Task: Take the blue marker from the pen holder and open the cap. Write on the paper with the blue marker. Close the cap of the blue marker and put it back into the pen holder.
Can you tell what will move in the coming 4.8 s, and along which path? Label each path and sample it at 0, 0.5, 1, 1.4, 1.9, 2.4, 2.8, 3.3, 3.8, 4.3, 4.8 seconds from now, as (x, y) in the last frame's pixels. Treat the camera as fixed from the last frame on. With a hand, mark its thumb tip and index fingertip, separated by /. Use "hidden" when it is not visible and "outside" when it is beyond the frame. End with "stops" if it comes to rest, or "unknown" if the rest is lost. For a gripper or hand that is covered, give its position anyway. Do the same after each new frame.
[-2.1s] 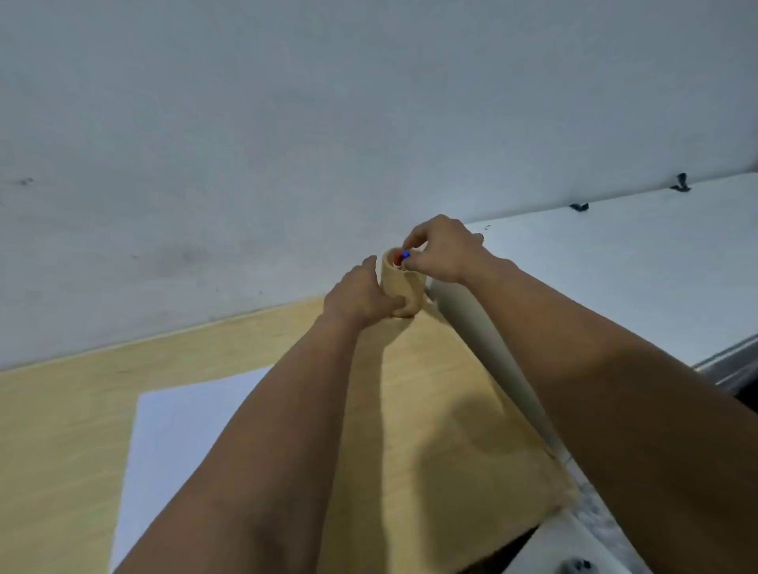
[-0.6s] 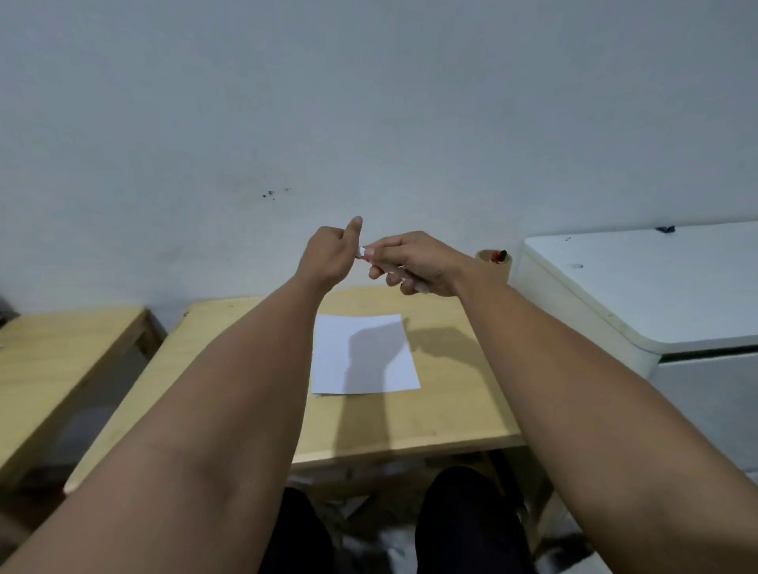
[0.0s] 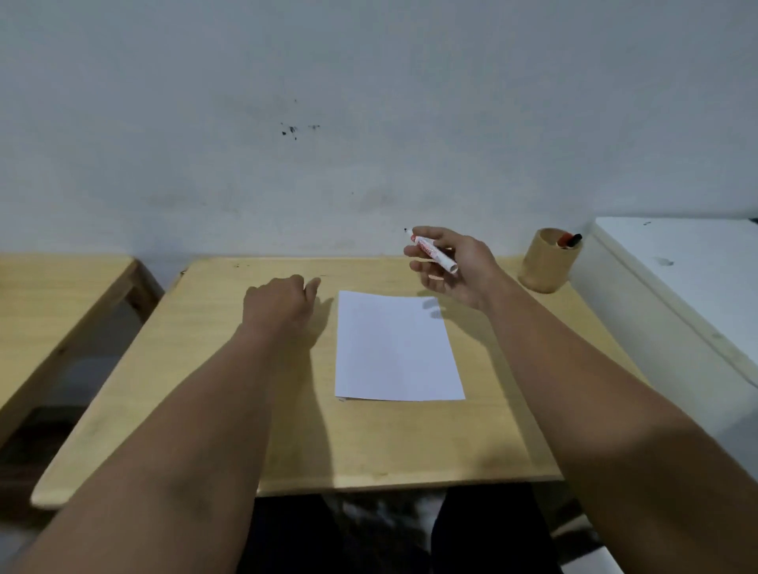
blue marker with white barrel: (434, 252) (431, 249) (440, 259) (397, 271) (375, 294) (370, 291) (367, 291) (372, 290) (392, 260) (375, 277) (374, 273)
blue marker cap: hidden hidden (317, 313) (317, 313) (317, 313) (317, 313) (317, 313) (317, 313) (315, 313) (322, 277) (342, 257)
left hand: (314, 280)/(296, 299) (330, 299)/(303, 299) (359, 365)/(352, 330) (360, 371)/(348, 332) (352, 370)/(340, 330) (349, 371)/(334, 327) (348, 370)/(334, 328) (350, 371)/(334, 329) (323, 315)/(316, 292) (317, 269)/(319, 275) (339, 246)/(339, 254)
right hand: (432, 249)/(413, 237) (417, 231)/(410, 241) (420, 248)/(409, 254) (366, 261)/(368, 272) (346, 283)/(351, 301) (344, 286)/(350, 300) (342, 289)/(347, 303) (344, 288)/(350, 301) (386, 248)/(370, 252) (392, 285)/(385, 279) (393, 285)/(389, 274)

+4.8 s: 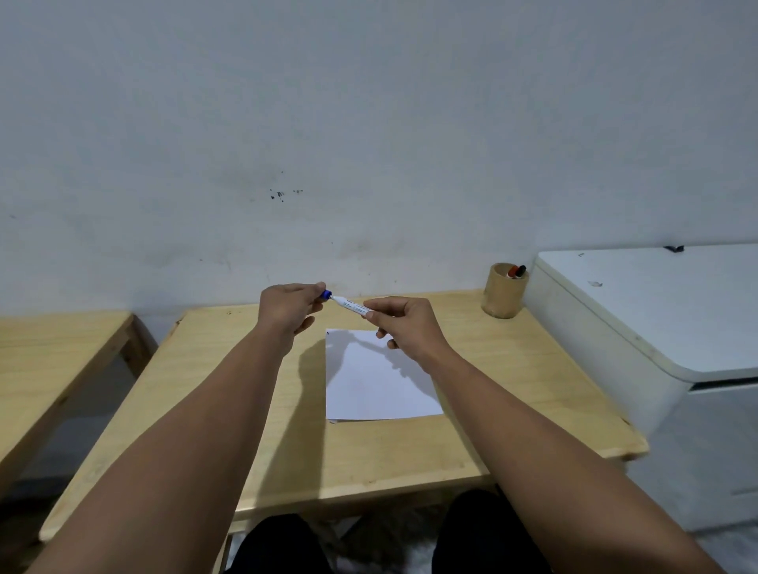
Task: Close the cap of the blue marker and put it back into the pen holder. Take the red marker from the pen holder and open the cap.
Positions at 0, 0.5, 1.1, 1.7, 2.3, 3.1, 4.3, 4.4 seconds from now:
blue marker with white barrel: (354, 307) (374, 297) (515, 222) (518, 266) (512, 266) (507, 276) stops
blue marker cap: (326, 295) (355, 289) (525, 194) (524, 259) (516, 257) (510, 270) stops
red marker with white barrel: (510, 276) (510, 276) (510, 276) (510, 276) (510, 276) (514, 268) (340, 301) (364, 292)
red marker cap: (513, 271) (513, 271) (513, 271) (513, 271) (513, 271) (518, 260) (290, 290) (291, 296)
left hand: (323, 285)/(323, 292) (357, 282)/(355, 293) (486, 267)/(471, 244) (519, 296)/(497, 274) (518, 298)/(495, 276) (518, 301)/(489, 273) (285, 270)/(289, 299) (266, 274)/(260, 309)
right hand: (371, 315)/(367, 306) (386, 307)/(383, 299) (517, 221)/(515, 216) (506, 258)/(515, 254) (522, 260)/(516, 260) (510, 266)/(513, 268) (332, 305)/(333, 313) (360, 297)/(360, 291)

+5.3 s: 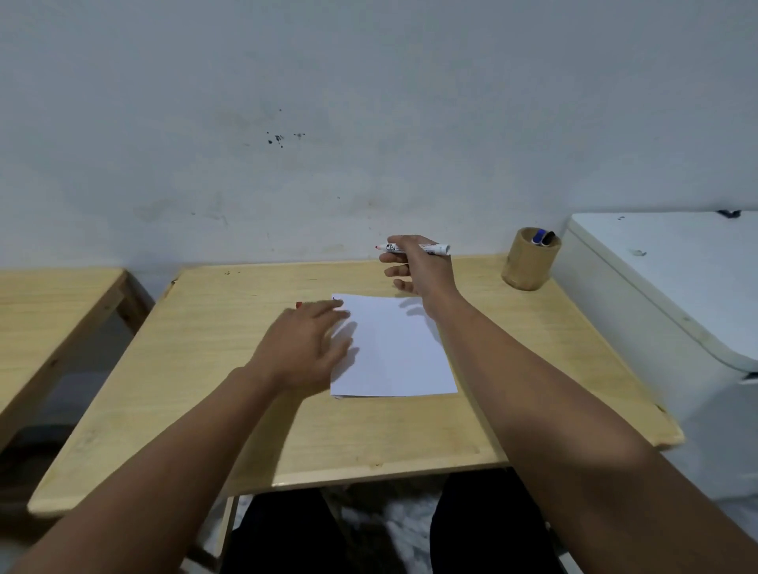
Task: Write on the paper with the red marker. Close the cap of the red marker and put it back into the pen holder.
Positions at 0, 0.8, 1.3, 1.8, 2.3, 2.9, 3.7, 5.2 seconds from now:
red marker with white barrel: (415, 249) (370, 291) (366, 291) (361, 291) (375, 284) (361, 275) (374, 282) (541, 240)
red marker cap: (298, 305) (298, 305) (298, 305) (298, 305) (298, 305) (299, 308) (346, 268) (546, 233)
left hand: (348, 337)/(346, 313) (348, 367)/(338, 322) (346, 368)/(330, 321) (346, 368)/(330, 321) (345, 369)/(330, 322) (297, 307)/(300, 303) (343, 259)/(348, 270) (547, 265)/(527, 240)
right hand: (393, 241)/(388, 247) (346, 286)/(350, 302) (343, 290)/(345, 304) (340, 292)/(341, 305) (339, 270)/(353, 284) (370, 285)/(374, 275) (384, 291)/(377, 280) (550, 223)/(544, 224)

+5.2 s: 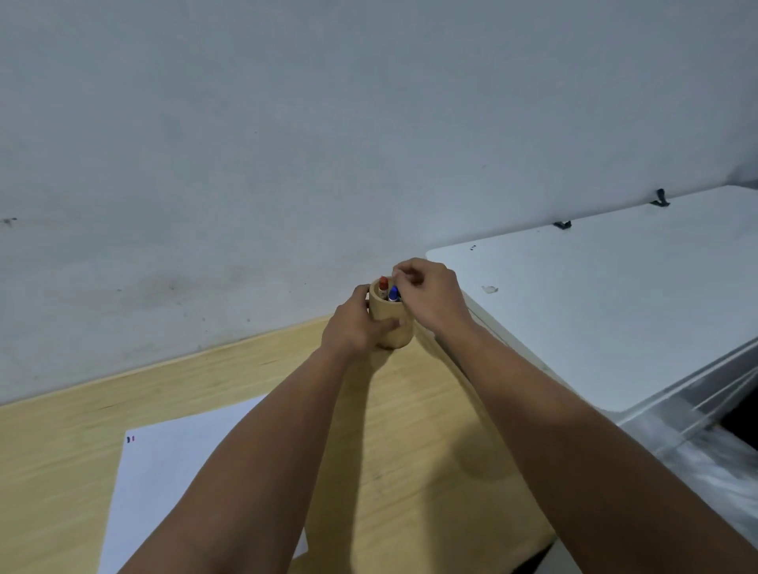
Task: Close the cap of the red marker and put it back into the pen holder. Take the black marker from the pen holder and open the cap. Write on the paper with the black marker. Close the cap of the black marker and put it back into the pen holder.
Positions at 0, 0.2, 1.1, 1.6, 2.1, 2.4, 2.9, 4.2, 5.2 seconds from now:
black marker with white barrel: hidden (406, 296) (323, 275) (70, 432) (183, 405) (203, 362) (187, 400) (168, 420) (186, 398)
black marker cap: hidden (409, 289) (298, 265) (9, 440) (24, 480) (31, 497) (24, 510) stops
left hand: (405, 322)/(381, 293) (404, 320)/(381, 291) (265, 297)/(266, 292) (23, 380)/(33, 449) (59, 464)/(28, 497) (70, 477)/(27, 506) (122, 566)/(127, 505) (121, 568)/(102, 502) (42, 496)/(45, 472)
right hand: (395, 276)/(390, 276) (395, 300)/(391, 286) (312, 284)/(298, 275) (40, 443)/(56, 446) (162, 383)/(151, 380) (168, 388)/(160, 363) (144, 390)/(141, 413) (135, 433)/(143, 452) (186, 388)/(182, 393)

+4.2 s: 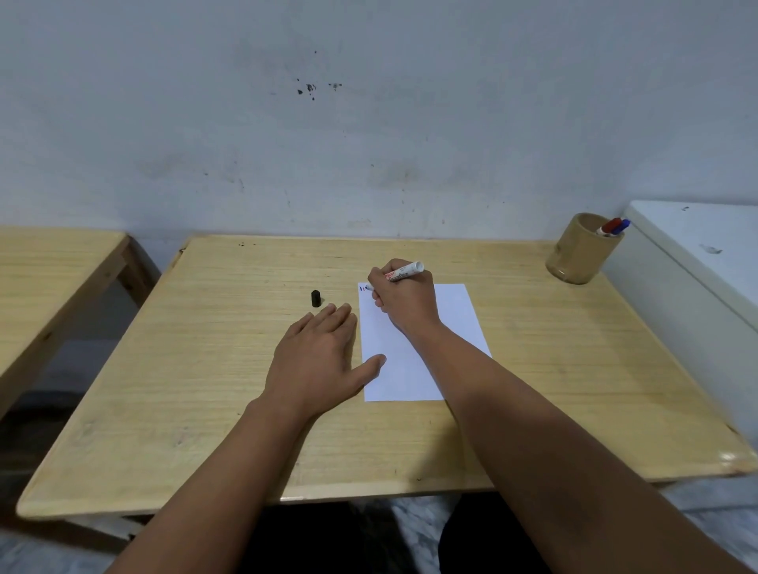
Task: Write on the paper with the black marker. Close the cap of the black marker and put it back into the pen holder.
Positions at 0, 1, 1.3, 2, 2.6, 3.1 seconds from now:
black marker with white barrel: (400, 273) (442, 254) (418, 277) (427, 260) (479, 235) (639, 166)
black marker cap: (316, 298) (315, 298) (324, 280) (395, 240) (457, 212) (663, 125)
left hand: (379, 355)/(353, 314) (329, 292)/(324, 280) (326, 285)/(329, 278) (388, 228)/(393, 235) (453, 207)/(462, 209) (578, 232)/(549, 194)
right hand: (375, 276)/(379, 291) (443, 246)/(437, 250) (430, 285)/(427, 270) (447, 274)/(437, 259) (484, 248)/(479, 239) (634, 168)/(638, 159)

